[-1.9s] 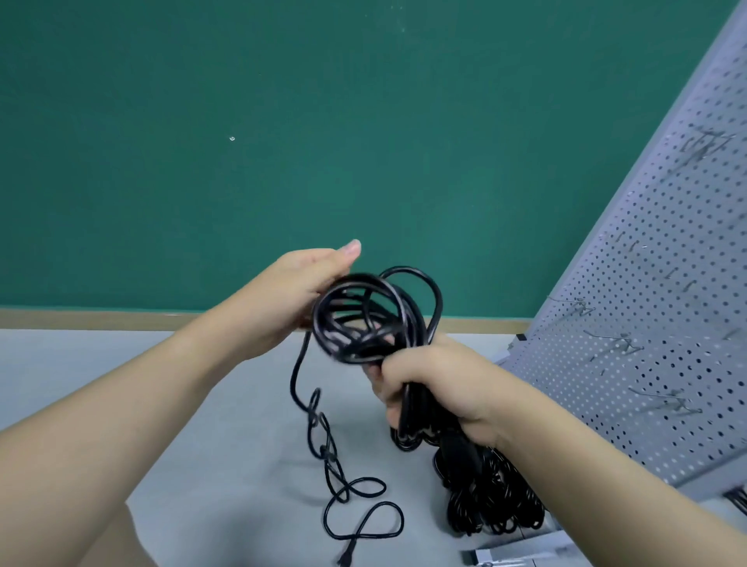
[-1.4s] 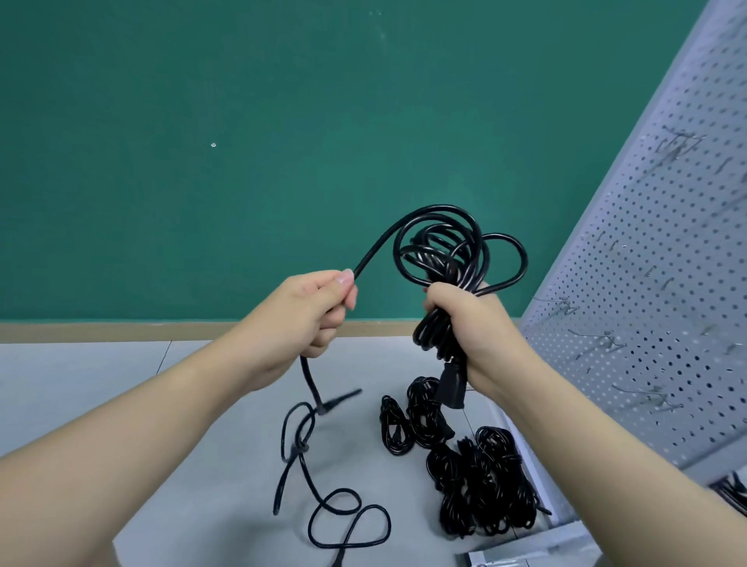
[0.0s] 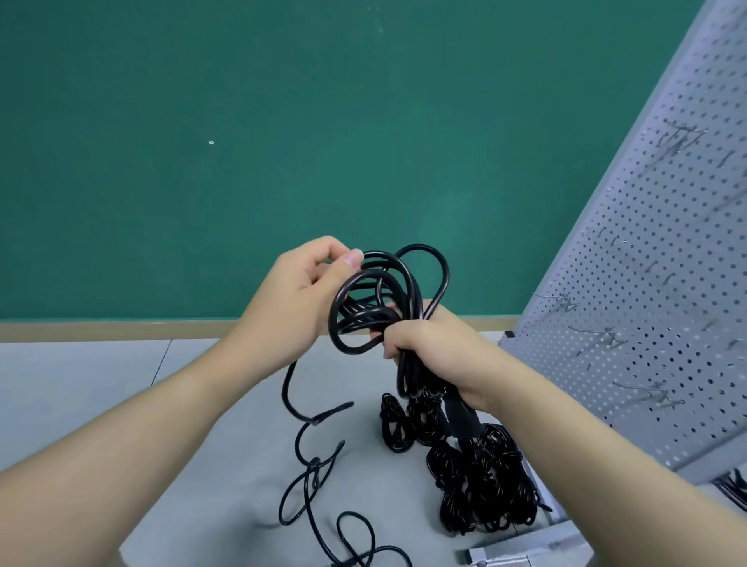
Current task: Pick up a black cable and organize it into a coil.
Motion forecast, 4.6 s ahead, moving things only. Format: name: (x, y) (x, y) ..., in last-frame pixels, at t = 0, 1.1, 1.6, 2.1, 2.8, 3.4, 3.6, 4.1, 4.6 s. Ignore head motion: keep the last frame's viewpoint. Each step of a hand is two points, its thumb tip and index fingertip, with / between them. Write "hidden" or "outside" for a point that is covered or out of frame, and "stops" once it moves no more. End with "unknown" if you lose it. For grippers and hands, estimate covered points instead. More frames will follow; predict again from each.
black power cable: (403, 306) (404, 300) (451, 259) (502, 235) (508, 237) (518, 231) (527, 228) (531, 242) (510, 245)
left hand: (361, 251)/(351, 280) (355, 269)/(351, 288) (387, 324)/(407, 382) (390, 341)/(369, 349) (353, 372)/(335, 390) (326, 312)/(323, 310) (293, 287)/(304, 302) (325, 327)/(290, 344) (295, 259)/(291, 295)
right hand: (390, 351)/(402, 343) (360, 332)/(349, 326) (408, 278)/(412, 284) (467, 255)/(475, 264) (482, 258)/(498, 258) (497, 251)/(513, 250) (507, 245)/(521, 243) (503, 257)/(515, 258) (487, 262)/(501, 264)

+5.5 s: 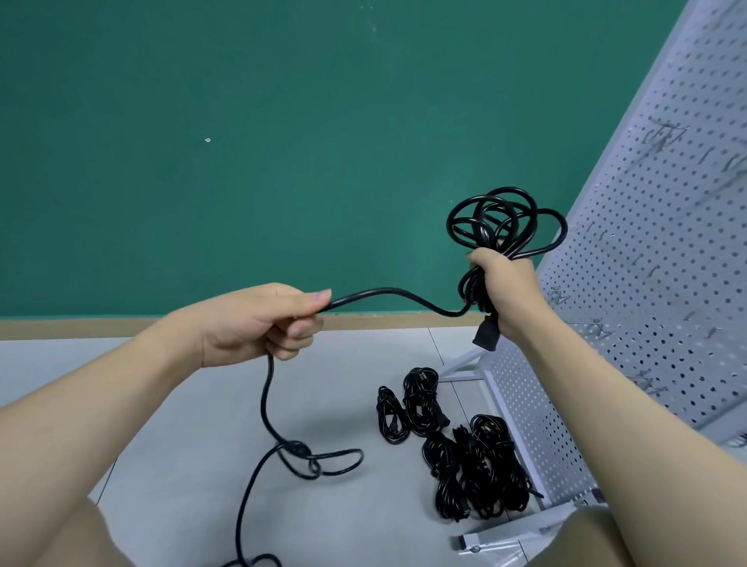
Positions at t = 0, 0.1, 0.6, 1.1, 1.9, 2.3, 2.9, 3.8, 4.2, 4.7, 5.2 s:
black power cable: (493, 240) (490, 241) (419, 280) (400, 289) (396, 292) (386, 315) (371, 376) (426, 279) (403, 288) (473, 253) (450, 273)
left hand: (335, 296)/(288, 330) (338, 310)/(315, 328) (340, 267)/(345, 282) (345, 264)/(286, 271) (377, 327)/(346, 302) (371, 328)/(368, 298) (378, 354)/(352, 330) (295, 257)/(281, 265) (337, 276)/(340, 313) (362, 349)/(364, 383) (365, 295)/(374, 325)
right hand: (471, 260)/(484, 263) (470, 263)/(487, 267) (405, 317)/(415, 321) (387, 328)/(390, 327) (380, 338)/(384, 334) (367, 346)/(380, 354) (349, 426)/(368, 416) (397, 301)/(419, 312) (360, 298)/(359, 302) (430, 254)/(432, 266) (412, 278)/(435, 297)

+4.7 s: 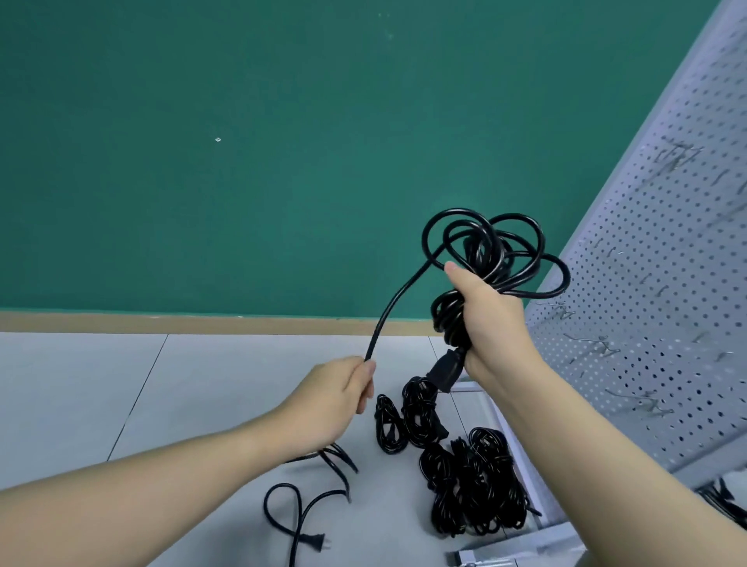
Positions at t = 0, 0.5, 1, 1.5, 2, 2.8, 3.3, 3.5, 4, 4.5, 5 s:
black power cable: (486, 267) (463, 286) (418, 291) (465, 263) (455, 288) (386, 344) (375, 351) (374, 371) (398, 326) (449, 279) (401, 294)
left hand: (368, 358)/(369, 393) (375, 305)/(384, 336) (383, 327)/(371, 358) (391, 332)/(368, 383) (369, 321)/(350, 330) (372, 336)/(370, 332) (364, 337)/(360, 335) (373, 350)/(360, 337) (335, 276)/(292, 312) (303, 261)/(295, 288) (353, 303)/(351, 327)
right hand: (442, 265)/(443, 277) (422, 289)/(446, 309) (385, 325)/(387, 334) (423, 275)/(427, 273) (424, 315)/(446, 314) (373, 378)/(381, 375) (361, 373)/(372, 383) (348, 411)/(353, 399) (363, 363)/(384, 366) (426, 295)/(433, 308) (358, 302)/(360, 319)

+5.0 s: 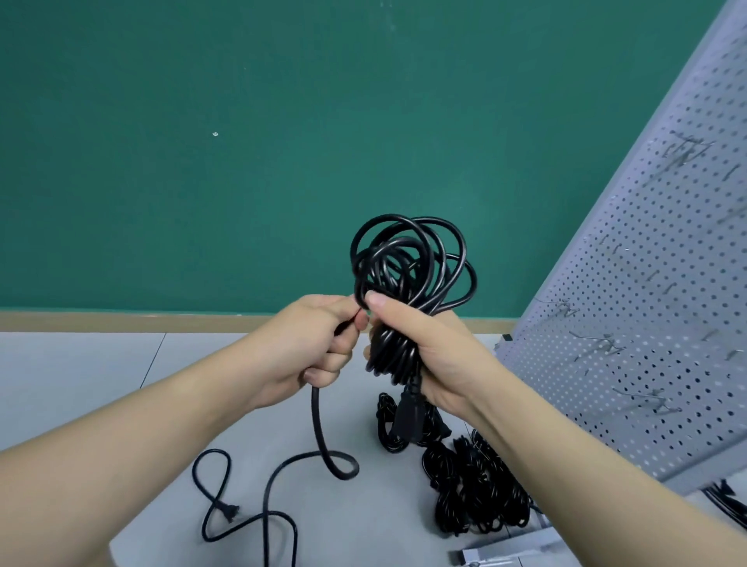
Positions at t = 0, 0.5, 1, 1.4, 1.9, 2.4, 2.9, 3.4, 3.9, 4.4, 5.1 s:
black power cable: (409, 295) (410, 299) (477, 266) (452, 290) (421, 306) (407, 321) (378, 363) (402, 307) (442, 289) (500, 260) (486, 267)
left hand: (358, 304)/(357, 329) (376, 339)/(367, 371) (389, 350)/(361, 385) (388, 331)/(372, 339) (363, 299)/(359, 322) (373, 301)/(356, 322) (393, 335)/(366, 342) (326, 274)/(305, 302) (389, 330)/(386, 364) (378, 345)/(357, 384) (362, 299)/(345, 300)
right hand: (365, 303)/(366, 320) (371, 319)/(368, 338) (430, 283)/(445, 297) (416, 319)/(430, 319) (395, 340)/(415, 337) (358, 355)/(368, 361) (375, 414)/(385, 404) (362, 354)/(375, 347) (400, 307)/(392, 317) (458, 269)/(466, 271) (446, 288)/(460, 289)

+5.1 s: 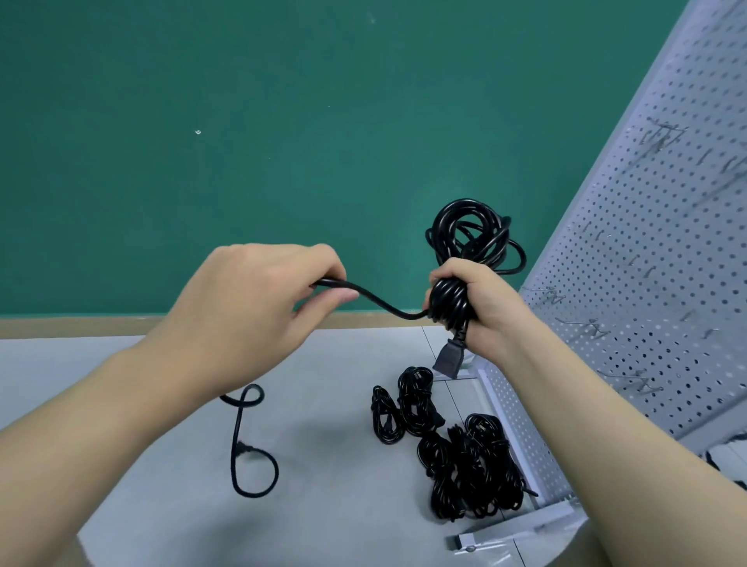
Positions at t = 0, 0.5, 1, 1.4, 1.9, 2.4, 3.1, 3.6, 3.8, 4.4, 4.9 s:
black power cable: (467, 255) (375, 311) (372, 321) (363, 353) (402, 287) (425, 273) (490, 258) (391, 310) (385, 309) (361, 351) (417, 274)
left hand: (345, 288)/(328, 291) (363, 269)/(346, 279) (350, 263)/(329, 275) (371, 300)/(334, 290) (320, 258)/(303, 307) (368, 315)/(378, 336) (343, 296)/(327, 318) (358, 293)/(332, 296) (344, 289)/(320, 296) (363, 310)/(313, 292) (329, 280)/(329, 312)
right hand: (430, 278)/(444, 278) (342, 349)/(351, 351) (353, 322)/(351, 349) (347, 403)/(355, 392) (369, 327)/(391, 332) (391, 299)/(369, 297) (463, 244)/(455, 241) (359, 342)/(360, 333) (360, 344)/(381, 339) (348, 412)/(360, 400) (380, 303)/(377, 293)

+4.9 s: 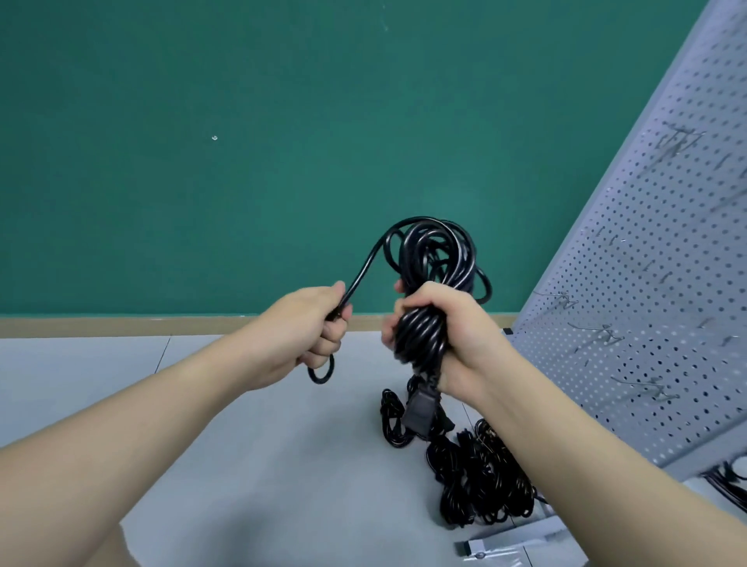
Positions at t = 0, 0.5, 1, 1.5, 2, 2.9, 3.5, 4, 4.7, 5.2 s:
black power cable: (432, 278) (428, 279) (466, 265) (405, 312) (396, 359) (352, 417) (417, 312) (409, 288) (402, 278) (404, 284)
left hand: (344, 284)/(344, 315) (396, 312)/(370, 375) (345, 323)/(321, 343) (370, 315)/(339, 311) (386, 340)/(347, 300) (410, 371)/(374, 353) (367, 340)/(353, 344) (383, 282)/(371, 337) (383, 262)/(366, 322) (372, 294)/(355, 303)
right hand: (395, 307)/(392, 297) (392, 300)/(394, 307) (433, 286)/(443, 294) (379, 350)/(390, 355) (382, 413)/(391, 393) (360, 471)/(376, 449) (404, 362)/(393, 352) (382, 306)/(387, 284) (385, 293)/(396, 269) (385, 295)/(391, 271)

